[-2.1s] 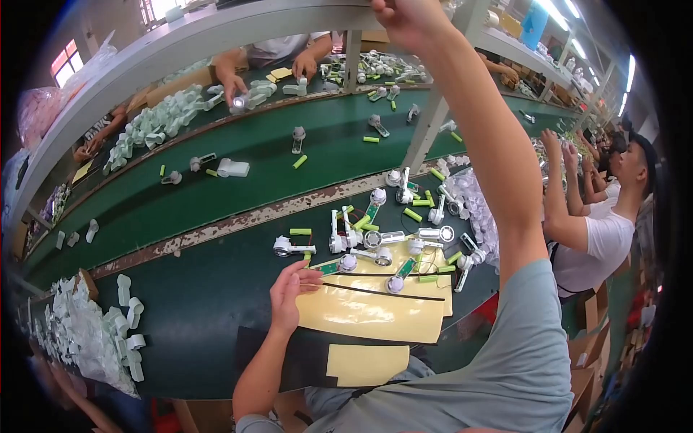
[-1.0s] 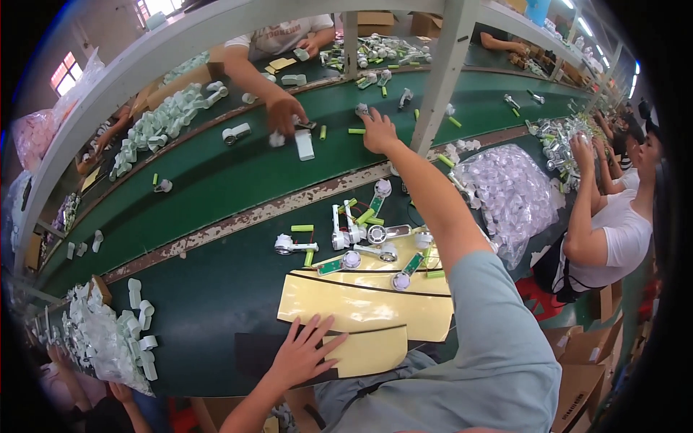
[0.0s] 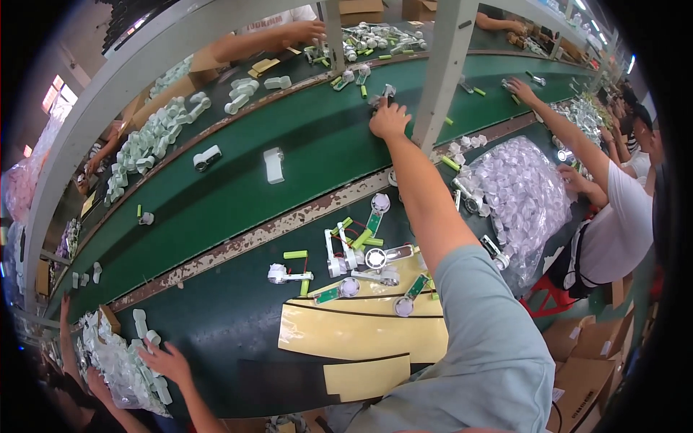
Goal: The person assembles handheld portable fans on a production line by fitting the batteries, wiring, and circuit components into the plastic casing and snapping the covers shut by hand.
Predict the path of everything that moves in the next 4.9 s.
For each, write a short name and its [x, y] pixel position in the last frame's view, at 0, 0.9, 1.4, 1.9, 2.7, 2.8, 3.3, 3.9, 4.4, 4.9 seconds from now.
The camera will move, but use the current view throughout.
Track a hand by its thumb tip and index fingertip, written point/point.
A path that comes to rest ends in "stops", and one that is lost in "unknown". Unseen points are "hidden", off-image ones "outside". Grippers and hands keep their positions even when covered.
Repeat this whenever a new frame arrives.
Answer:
pale green fan casing: [152, 340] [215, 321] [283, 324] [295, 314] [334, 310] [332, 303] [299, 292] [293, 299] [312, 300] [303, 304]
fan motor and circuit assembly with battery: [388, 94] [282, 321] [352, 337] [348, 336] [323, 318] [334, 317] [322, 340] [321, 344] [324, 341] [325, 361]
fan motor and circuit assembly with battery: [376, 105] [308, 336] [327, 346] stops
left hand: [162, 344]/[141, 338] [208, 330]/[201, 317] [273, 314]/[282, 290] [289, 312]/[275, 290] [317, 317]/[332, 294] [317, 314]/[328, 289] [289, 308]/[295, 281] [295, 314]/[274, 278] [311, 322]/[302, 281] [308, 330]/[295, 281]
right hand: [378, 117]/[383, 98] [313, 323]/[302, 307] [357, 344]/[353, 303] [350, 347]/[348, 309] [331, 317]/[332, 281] [333, 315]/[340, 281] [317, 345]/[334, 315] [323, 347]/[338, 319] [328, 342]/[329, 324] [332, 379]/[329, 359]

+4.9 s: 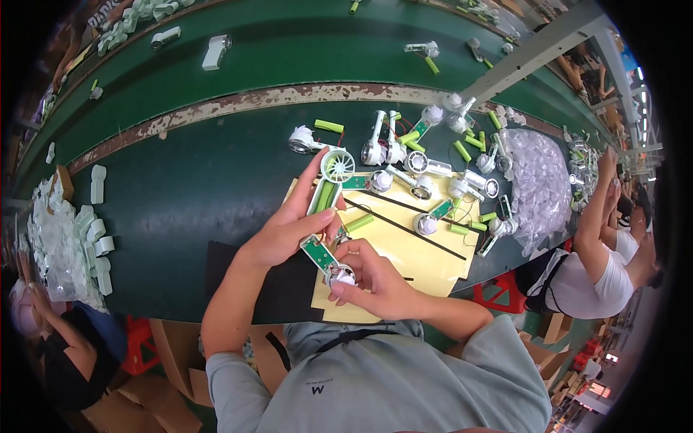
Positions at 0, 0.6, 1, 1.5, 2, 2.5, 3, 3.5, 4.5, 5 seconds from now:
pale green fan casing: [330, 182] [324, 173] [313, 162] [347, 200] [358, 220] [342, 216] [346, 201] [337, 197] [356, 226] [345, 220]
fan motor and circuit assembly with battery: [329, 263] [313, 249] [317, 230] [323, 259] [322, 257] [326, 257] [317, 242] [313, 252] [351, 201] [335, 202]
small black foam pad: hidden hidden hidden [380, 255] [398, 254] [364, 228] [330, 204] [326, 206] [346, 227] [332, 220]
left hand: [331, 215]/[325, 153] [314, 206]/[323, 143] [305, 191]/[299, 134] [321, 214]/[347, 177] [336, 229]/[357, 207] [332, 230]/[358, 205] [319, 209]/[343, 193] [323, 204]/[344, 198] [360, 240]/[358, 192] [349, 222]/[347, 195]
right hand: [335, 288]/[335, 261] [322, 319]/[322, 307] [356, 322]/[355, 315] [387, 268]/[379, 247] [405, 266]/[400, 238] [365, 232]/[356, 222] [398, 205]/[391, 172] [369, 218]/[372, 166] [376, 186]/[368, 173] [362, 204]/[354, 184]

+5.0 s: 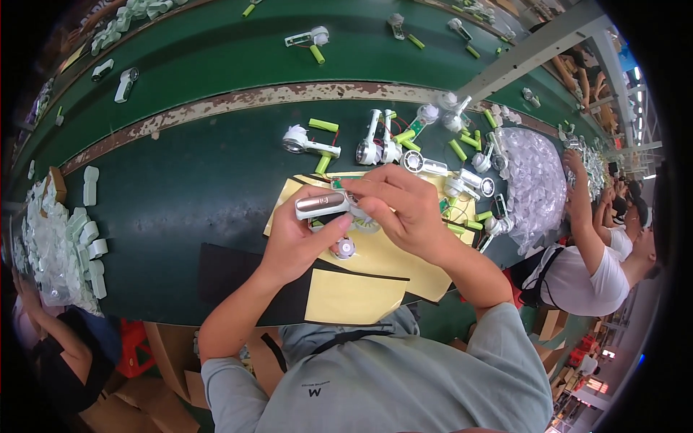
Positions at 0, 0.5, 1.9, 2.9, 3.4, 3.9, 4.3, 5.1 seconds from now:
fan motor and circuit assembly with battery: [330, 204] [327, 201] [349, 187] [348, 208] [352, 218] [354, 222] [356, 229] [355, 221]
left hand: [345, 223]/[343, 196] [347, 219]/[314, 175] [340, 225]/[321, 203] [343, 230]/[334, 196] [352, 241]/[355, 213] [355, 239]/[342, 187] [355, 243]/[342, 192] [360, 239]/[352, 199]
right hand: [358, 205]/[350, 185] [352, 201]/[347, 187] [387, 186]/[371, 171] [389, 198]/[367, 181] [365, 175]/[361, 199] [374, 179]/[364, 179] [385, 179]/[368, 184] [384, 179]/[364, 195]

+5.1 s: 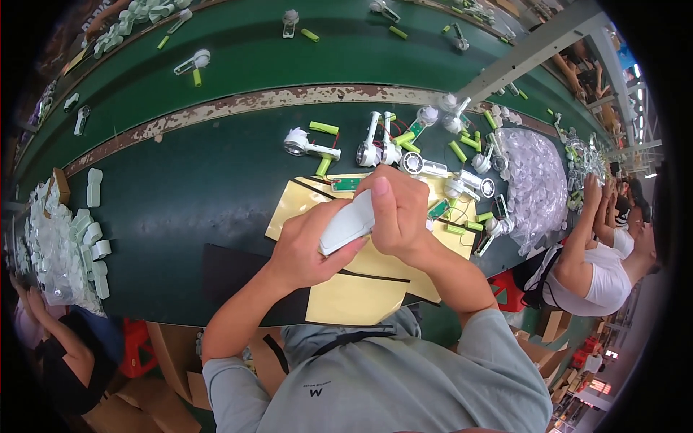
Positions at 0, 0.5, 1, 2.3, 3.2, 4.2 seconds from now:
pale green fan casing: [351, 222] [330, 217] [334, 213] [351, 62] stops
pale green fan casing: hidden hidden hidden [132, 220] [328, 191] [309, 190]
fan motor and circuit assembly with battery: hidden hidden hidden [410, 46] [353, 239] [356, 254]
left hand: [359, 241]/[351, 201] [325, 225]/[335, 211] [333, 228]/[337, 202] [136, 217]/[116, 201] [293, 174]/[340, 184] [309, 184]/[319, 179]
right hand: [381, 180]/[363, 197] [363, 193]/[349, 194] [374, 187]/[351, 188] [408, 47]/[412, 40] [362, 267]/[346, 262] [357, 292]/[347, 292]

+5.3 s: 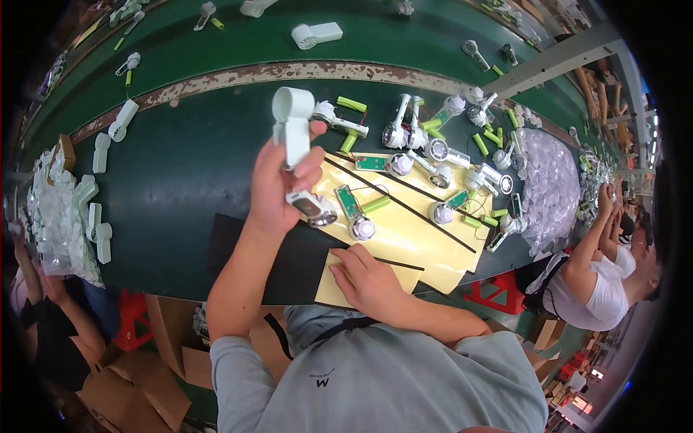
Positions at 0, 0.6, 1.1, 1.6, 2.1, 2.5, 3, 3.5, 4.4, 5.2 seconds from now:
pale green fan casing: [293, 124] [297, 124] [293, 121] [338, 148] [352, 159] [355, 163] [365, 180] [361, 198] [337, 143] [375, 204]
fan motor and circuit assembly with battery: [311, 207] [313, 197] [311, 193] [330, 227] [338, 230] [339, 227] [332, 236] [334, 245] [347, 223] [376, 182]
small black foam pad: hidden hidden [315, 270] [362, 279] [367, 284] [395, 239] [396, 240] [378, 219] [328, 160] hidden
left hand: [289, 138]/[314, 126] [293, 134]/[314, 121] [291, 134]/[310, 126] [327, 158]/[351, 162] [349, 181]/[368, 167] [345, 192]/[364, 163] [353, 206]/[377, 182] [356, 220]/[375, 174] [333, 173]/[319, 110] [338, 189]/[380, 174]
right hand: [337, 273]/[337, 257] [312, 255]/[321, 245] [331, 284]/[326, 281] [377, 284]/[367, 272] [385, 288]/[374, 273] [410, 252]/[398, 234] [403, 250]/[399, 230] [389, 216]/[376, 201] [339, 254]/[365, 210] [410, 190]/[396, 171]

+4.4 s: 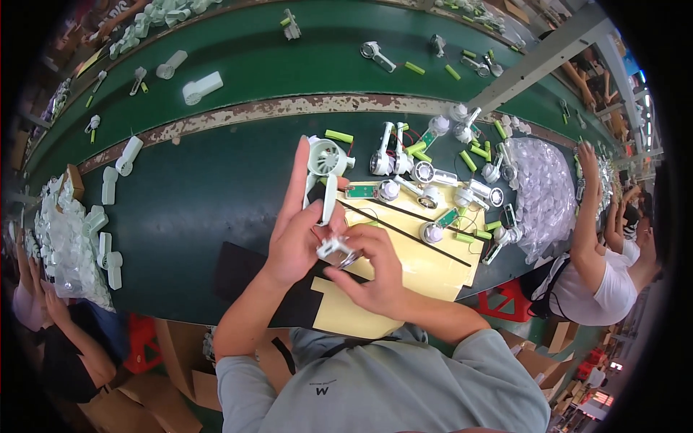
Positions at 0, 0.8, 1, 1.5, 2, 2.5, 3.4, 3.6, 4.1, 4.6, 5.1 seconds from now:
pale green fan casing: [324, 176] [363, 230] [362, 227] [363, 225] [360, 218] [362, 225] [360, 218] [363, 220] [359, 215] [367, 222] [366, 224]
fan motor and circuit assembly with battery: [338, 249] [361, 210] [361, 208] [361, 205] [362, 209] [364, 229] [363, 233] [366, 235] [383, 224] [386, 226] [386, 229]
left hand: [321, 205]/[307, 146] [327, 218]/[366, 202] [330, 223]/[365, 198] [333, 217]/[361, 197] [352, 225]/[364, 199] [367, 243]/[367, 198] [368, 238]/[353, 200] [371, 243]/[360, 205] [362, 239]/[353, 200] [366, 243]/[362, 205] [362, 245]/[359, 205]
right hand: [333, 278]/[353, 236] [393, 214]/[378, 198] [394, 211]/[380, 195] [391, 213]/[379, 194] [392, 221]/[378, 203] [379, 191]/[369, 186] [385, 193]/[369, 200] [392, 192]/[378, 193] [395, 179]/[375, 192] [408, 176]/[373, 194] [412, 184]/[373, 197]

